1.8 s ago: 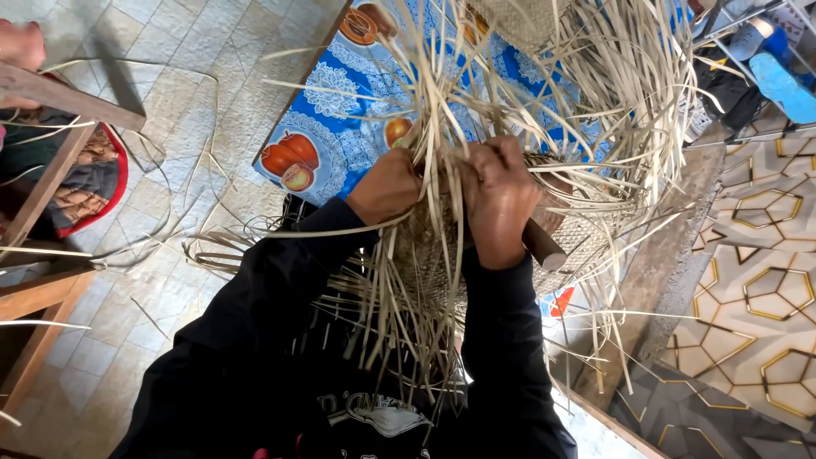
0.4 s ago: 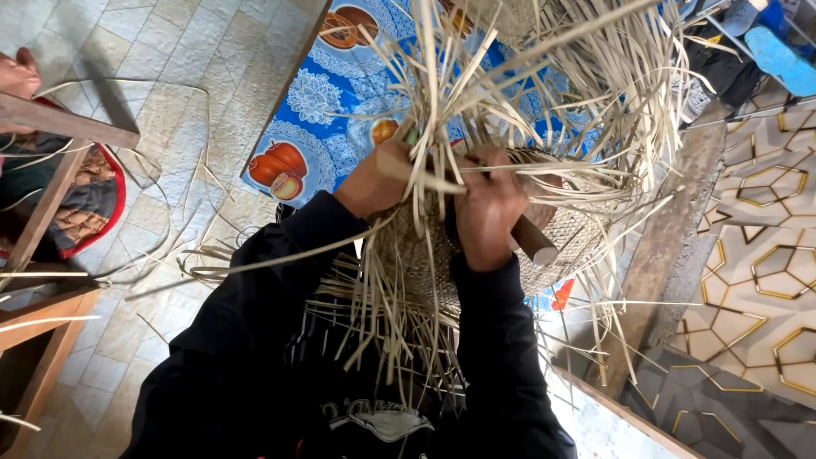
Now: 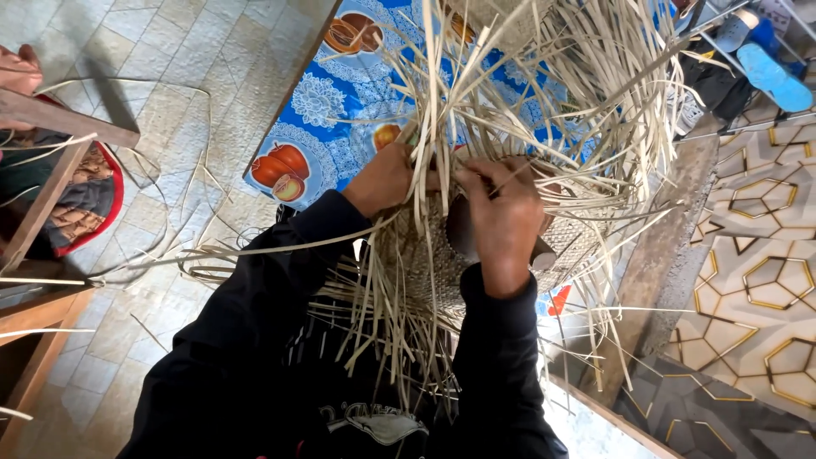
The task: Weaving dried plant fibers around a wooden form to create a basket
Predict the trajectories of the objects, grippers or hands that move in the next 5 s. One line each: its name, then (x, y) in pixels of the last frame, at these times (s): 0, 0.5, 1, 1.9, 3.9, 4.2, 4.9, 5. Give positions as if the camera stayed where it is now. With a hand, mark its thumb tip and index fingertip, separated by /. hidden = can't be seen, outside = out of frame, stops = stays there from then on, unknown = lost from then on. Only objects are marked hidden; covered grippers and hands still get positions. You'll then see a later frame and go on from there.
partly woven straw basket: (433, 249) (431, 253) (430, 253) (432, 252) (444, 267) (456, 269) (436, 255) (424, 265)
round wooden form with handle: (510, 217) (512, 215) (506, 215) (506, 214) (487, 229) (502, 218) (515, 221) (504, 216)
left hand: (447, 175)/(438, 179) (462, 173)/(437, 192) (444, 176)/(431, 185) (471, 171)/(452, 170) (430, 168)/(426, 182) (438, 171)/(412, 186) (417, 169)/(412, 176) (422, 165)/(416, 173)
right hand: (456, 170)/(470, 165) (450, 206)/(451, 206) (485, 184)/(478, 185) (459, 157)/(463, 164) (488, 135)/(487, 140) unknown

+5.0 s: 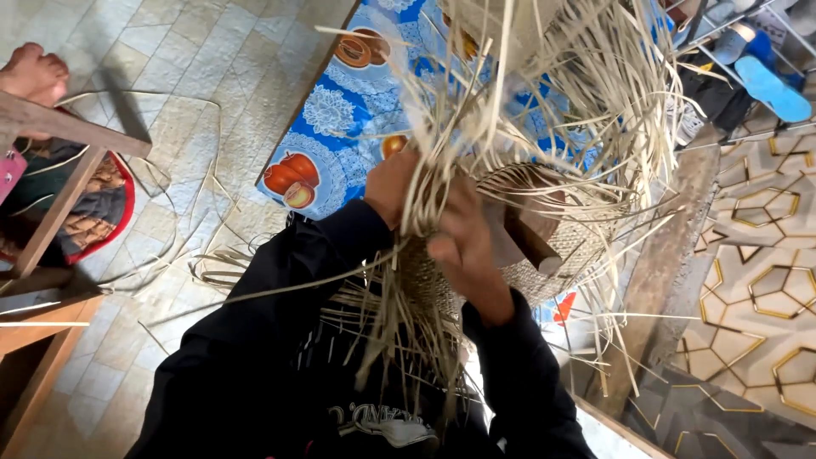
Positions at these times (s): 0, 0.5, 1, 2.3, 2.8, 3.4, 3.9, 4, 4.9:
partly woven straw basket: (433, 265) (439, 264) (465, 267) (506, 281) (499, 281) (492, 278) (497, 274) (497, 275) (496, 283)
round wooden form with handle: (513, 217) (498, 214) (509, 218) (537, 230) (528, 228) (522, 223) (526, 226) (526, 226) (524, 208)
left hand: (431, 169)/(425, 176) (442, 178)/(411, 166) (400, 179)/(411, 191) (522, 235)/(571, 199) (522, 241)/(564, 208) (526, 238)/(550, 217) (518, 233)/(554, 216) (514, 235)/(557, 214) (508, 247)/(545, 228)
right hand: (421, 234)/(412, 220) (481, 272)/(469, 272) (416, 334)/(428, 332) (542, 234)/(571, 202) (569, 294)/(567, 282) (562, 264)/(562, 231) (568, 127)/(552, 127) (603, 115)/(587, 115) (591, 154)/(570, 135)

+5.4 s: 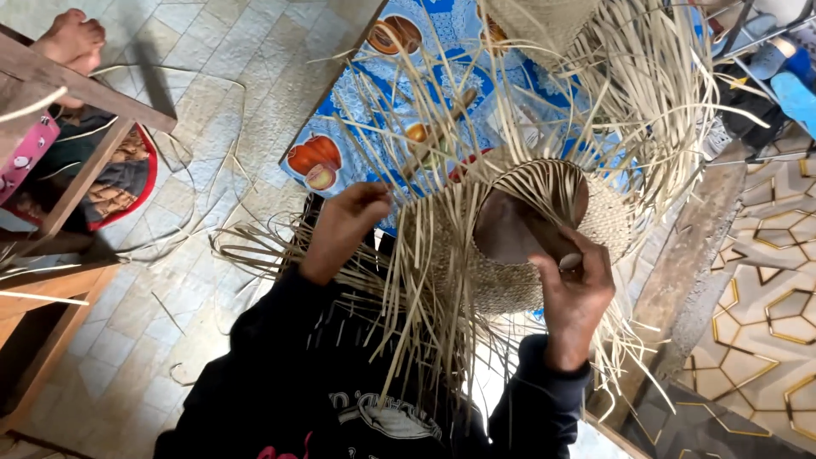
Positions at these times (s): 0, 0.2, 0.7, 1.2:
partly woven straw basket: (478, 274) (484, 269) (501, 286) (497, 278)
round wooden form with handle: (529, 219) (532, 219) (541, 239) (535, 227)
left hand: (390, 203)/(391, 190) (453, 197)/(431, 228) (450, 253)/(448, 266) (450, 226)/(445, 221)
right hand: (534, 256)/(570, 232) (535, 235)/(557, 228) (543, 260)/(555, 257) (539, 243)/(548, 239)

